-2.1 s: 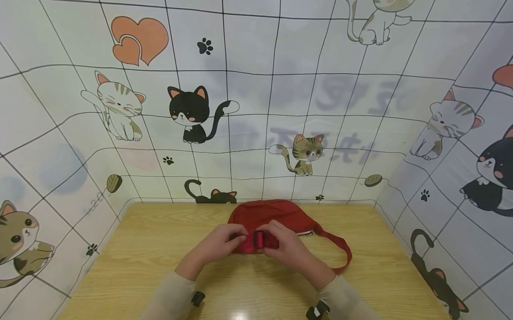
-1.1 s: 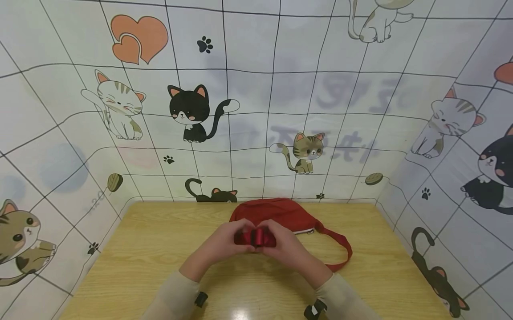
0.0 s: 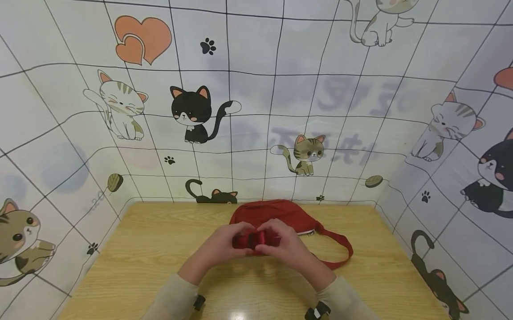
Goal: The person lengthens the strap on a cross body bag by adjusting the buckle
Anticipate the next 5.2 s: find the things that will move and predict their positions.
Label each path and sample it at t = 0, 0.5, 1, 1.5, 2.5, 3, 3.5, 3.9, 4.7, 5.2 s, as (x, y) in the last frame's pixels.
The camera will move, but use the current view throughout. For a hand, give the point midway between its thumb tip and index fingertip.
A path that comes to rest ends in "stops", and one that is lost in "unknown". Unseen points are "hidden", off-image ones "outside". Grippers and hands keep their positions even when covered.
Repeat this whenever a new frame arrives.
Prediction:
right hand: (260, 240) (257, 244) (261, 244) (259, 245) (273, 241) (283, 248) (290, 246) (300, 244) (279, 242) (291, 242)

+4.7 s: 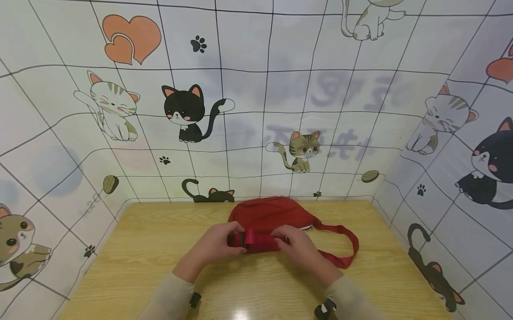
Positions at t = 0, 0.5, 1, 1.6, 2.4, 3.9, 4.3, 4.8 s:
left hand: (247, 244) (247, 243) (248, 243) (247, 243) (249, 242) (220, 237) (214, 239) (212, 243)
right hand: (276, 239) (288, 239) (263, 241) (266, 237) (255, 241) (270, 234) (274, 237) (269, 246)

